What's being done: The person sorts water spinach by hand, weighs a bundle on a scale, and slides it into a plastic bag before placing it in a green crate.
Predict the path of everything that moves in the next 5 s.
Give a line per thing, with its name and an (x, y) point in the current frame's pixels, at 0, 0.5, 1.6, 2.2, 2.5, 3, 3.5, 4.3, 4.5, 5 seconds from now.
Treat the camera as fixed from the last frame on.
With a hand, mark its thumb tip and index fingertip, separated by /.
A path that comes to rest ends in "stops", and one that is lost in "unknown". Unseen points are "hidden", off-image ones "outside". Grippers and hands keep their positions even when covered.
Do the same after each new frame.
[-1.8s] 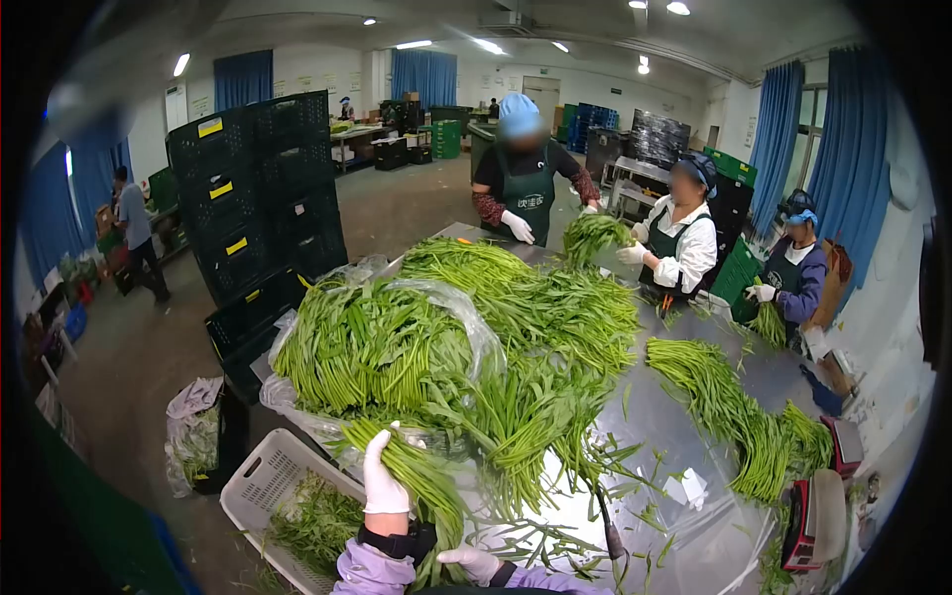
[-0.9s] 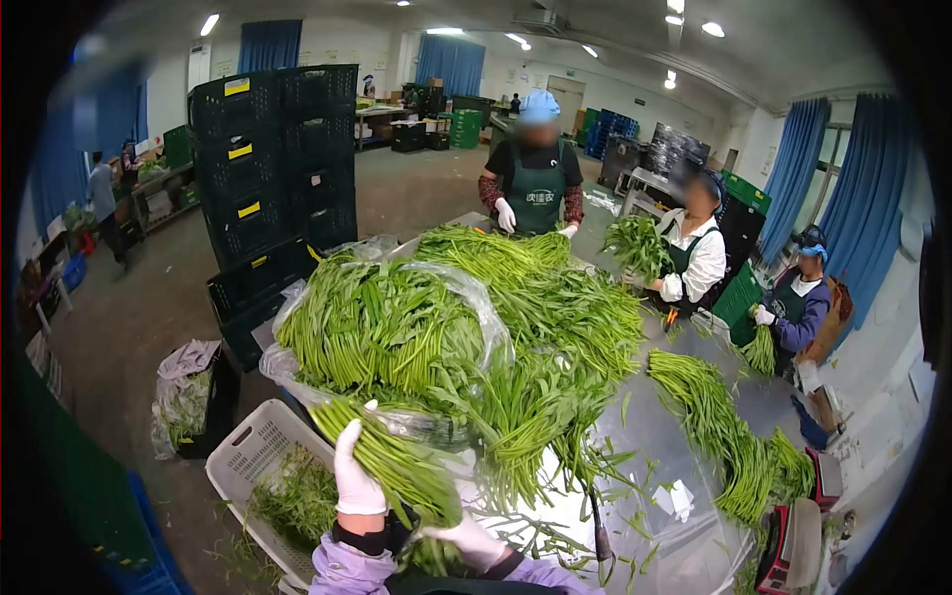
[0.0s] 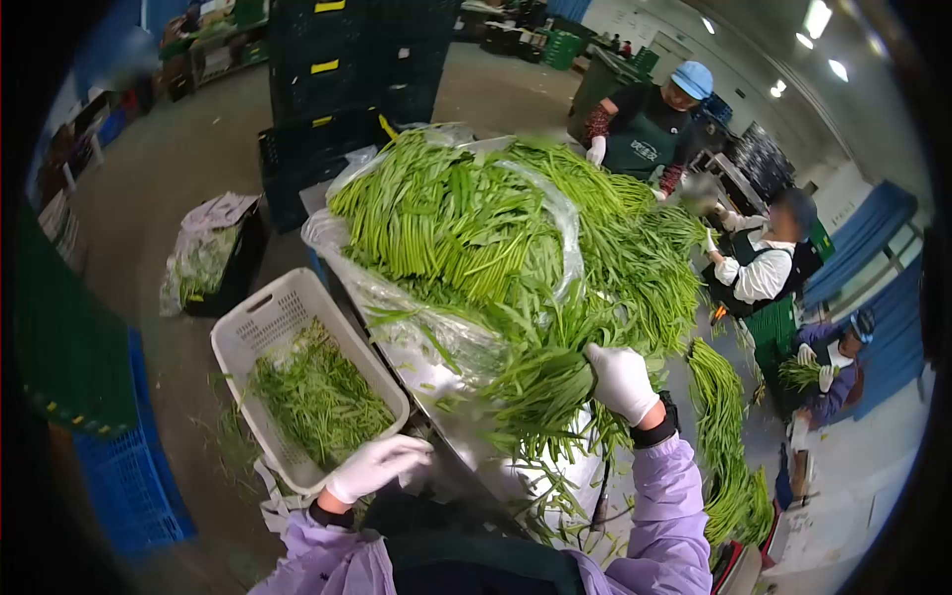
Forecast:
bunch of water spinach: (547, 390) (478, 408) (494, 437) (488, 426) (509, 436) (514, 443) (491, 442) (439, 409) (462, 413) (456, 433)
left hand: (415, 459)/(426, 451) (479, 433)/(526, 435) (473, 489)/(470, 466) (457, 470)/(464, 440) (476, 474)/(481, 447) (466, 476)/(485, 447) (467, 415)/(507, 407) (400, 405)/(450, 384) (438, 427)/(453, 398) (427, 448)/(437, 421)
right hand: (591, 369)/(594, 363) (550, 440)/(532, 405) (505, 479)/(490, 470) (633, 460)/(630, 467) (521, 471)/(550, 434) (560, 444)/(569, 434) (599, 459)/(599, 435) (590, 497)/(581, 492) (597, 455)/(585, 448) (576, 446)/(564, 465)

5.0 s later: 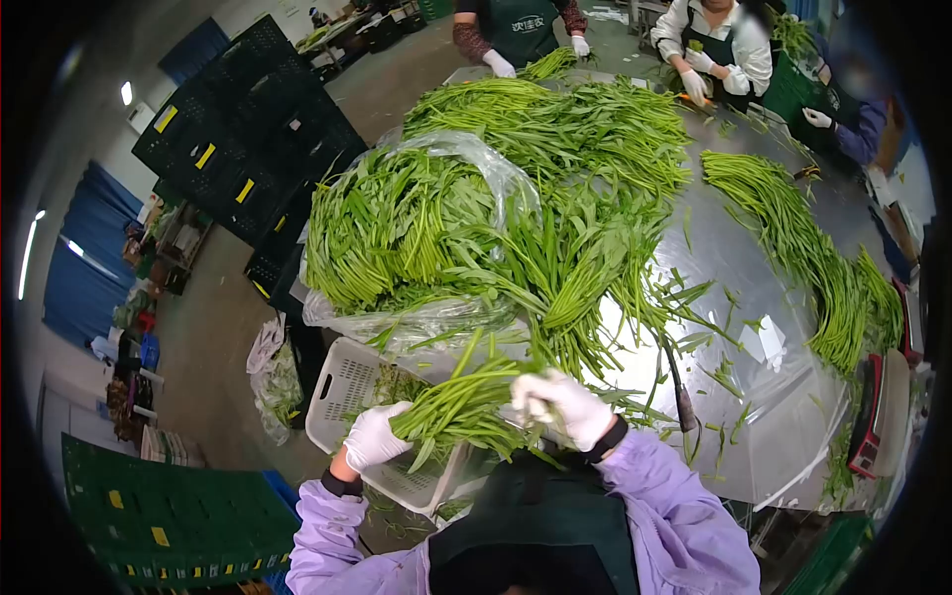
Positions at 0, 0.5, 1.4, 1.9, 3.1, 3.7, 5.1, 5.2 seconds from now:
bunch of water spinach: (439, 412) (433, 425) (458, 420) (439, 433) (430, 432) (405, 428) (452, 425) (447, 426)
left hand: (417, 437)/(415, 410) (413, 439)/(423, 413) (432, 455)/(430, 423) (422, 473)/(421, 444) (426, 479)/(432, 449) (405, 467)/(408, 438) (445, 469)/(447, 438) (442, 470)/(442, 438)
right hand: (518, 382)/(517, 407) (516, 397)/(515, 380) (488, 406)/(487, 407) (540, 373)/(531, 379) (474, 427)/(453, 418) (546, 368)/(529, 359) (567, 357)/(554, 372) (567, 372)/(557, 380)

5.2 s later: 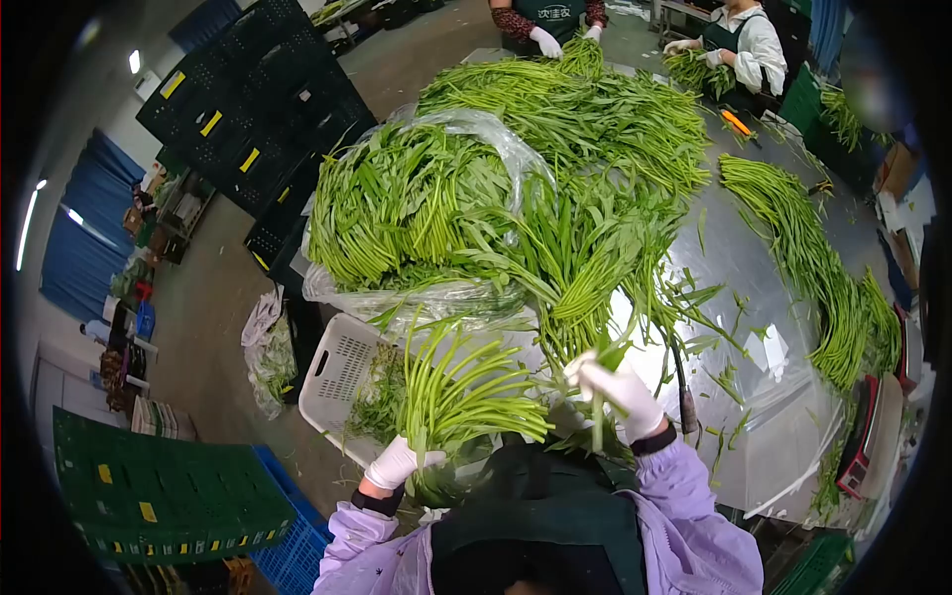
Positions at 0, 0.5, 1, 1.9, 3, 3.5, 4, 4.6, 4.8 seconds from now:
right hand: (583, 366)/(571, 374) (594, 356)/(579, 369) (512, 406)/(520, 393) (505, 409)/(507, 388) (607, 343)/(599, 336) (526, 414)/(528, 401) (554, 381)/(550, 370) (514, 407)/(508, 404) (549, 377)/(543, 382)

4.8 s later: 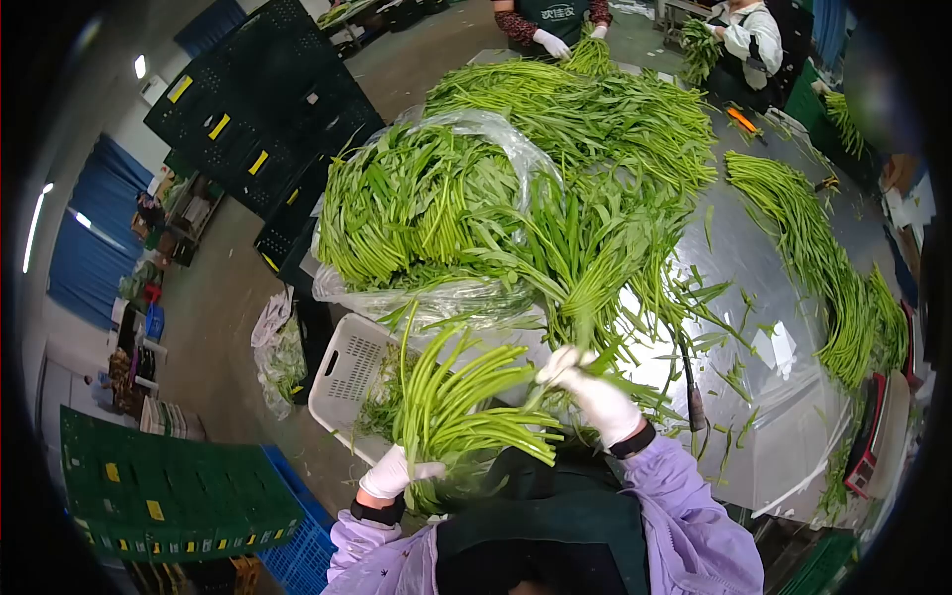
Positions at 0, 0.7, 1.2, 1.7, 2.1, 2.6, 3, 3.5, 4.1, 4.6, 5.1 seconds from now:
bunch of water spinach: (451, 416) (461, 424) (472, 417) (431, 408) (489, 386) (501, 394) (482, 415) (473, 463) (484, 452) (472, 317) (476, 355)
left hand: (443, 471)/(443, 434) (452, 471)/(453, 432) (467, 463)/(469, 430) (431, 448)/(433, 422) (495, 422)/(468, 367) (466, 422)/(460, 377) (509, 444)/(521, 409) (503, 464)/(519, 453) (503, 437)/(505, 399) (531, 371)/(544, 346) (500, 392)/(507, 358)
right hand: (556, 373)/(550, 377) (582, 368)/(572, 378) (515, 397)/(503, 391) (600, 342)/(605, 308) (524, 407)/(495, 379) (500, 436)/(483, 413) (491, 471)/(471, 429) (504, 458)/(441, 436) (540, 420)/(496, 393) (540, 399)/(536, 344) (559, 412)/(551, 382)

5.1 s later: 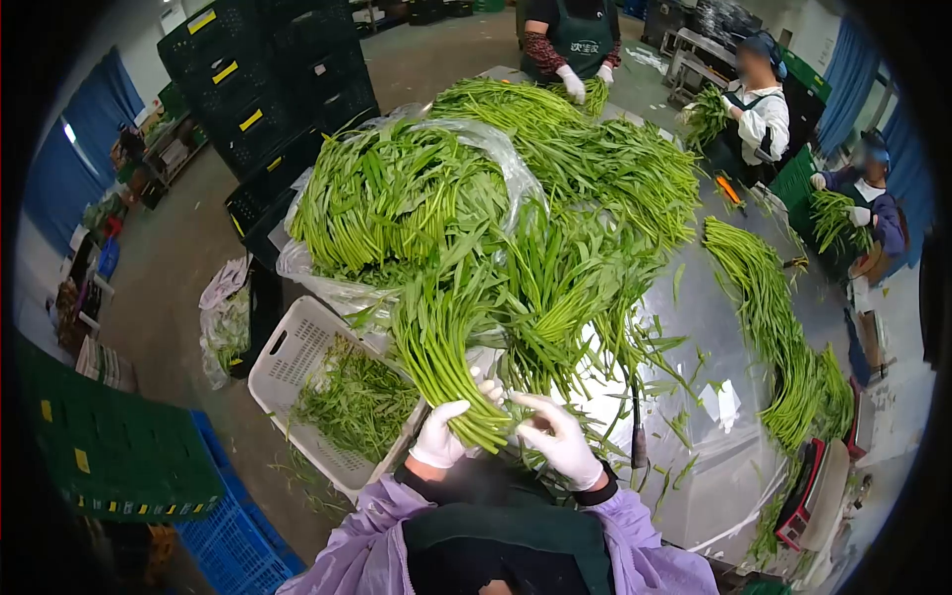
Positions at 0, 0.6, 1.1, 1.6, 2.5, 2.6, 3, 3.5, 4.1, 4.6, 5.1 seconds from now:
bunch of water spinach: (446, 364) (457, 368) (445, 371) (399, 374) (432, 377) (449, 377) (565, 374) (640, 419) (546, 438) (530, 468) (532, 473)
left hand: (466, 404)/(474, 372) (486, 430)/(494, 411) (462, 457)/(466, 435) (414, 457)/(422, 439) (434, 464)/(447, 442) (452, 465)/(465, 442) (556, 462)/(558, 441) (601, 501)/(600, 452) (498, 394)/(525, 399) (511, 381)/(545, 383) (477, 345)/(513, 335)
right hand: (521, 432)/(517, 403) (505, 453)/(502, 433) (476, 408)/(473, 399) (499, 390)/(506, 367) (586, 418)/(589, 413) (583, 428)/(588, 423) (602, 470)/(609, 432) (609, 457)/(590, 447) (585, 494)/(597, 461) (578, 504)/(599, 479) (580, 515)/(597, 486)

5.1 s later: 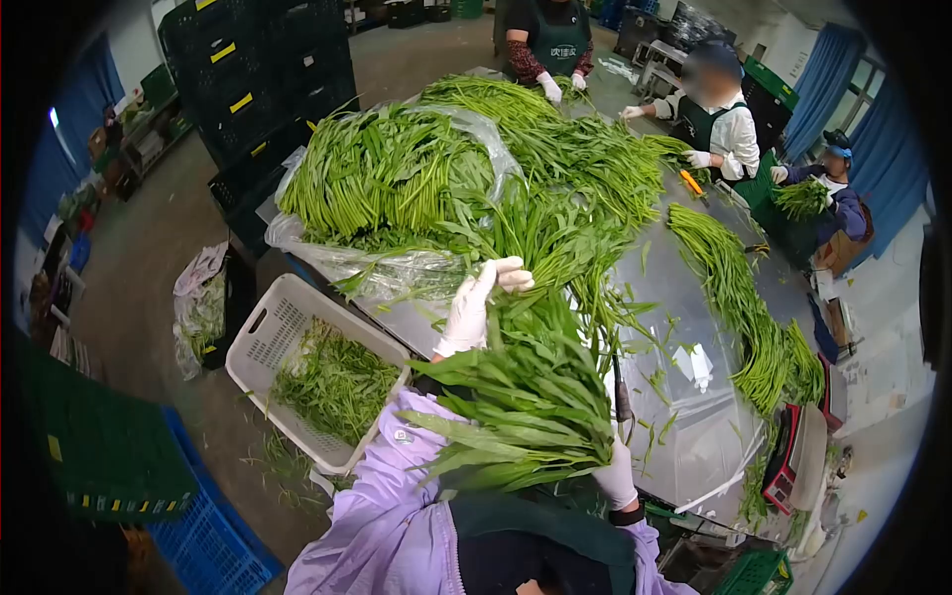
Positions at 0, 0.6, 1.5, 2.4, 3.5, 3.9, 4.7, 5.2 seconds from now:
bunch of water spinach: (528, 416) (644, 389) (614, 393) (691, 344) (707, 428) (751, 456) (832, 472) (836, 456)
left hand: (487, 263)/(516, 260) (433, 291)/(423, 267) (601, 341)/(609, 322) (642, 433)/(653, 408) (712, 475)/(718, 433) (743, 508)/(741, 474) (822, 498)/(817, 477) (835, 461)/(840, 446)
right hand: (578, 457)/(592, 425) (632, 443)/(622, 451) (602, 444)/(595, 447) (680, 408)/(693, 384) (667, 483)/(692, 444) (717, 492)/(741, 463) (795, 512)/(820, 489) outside

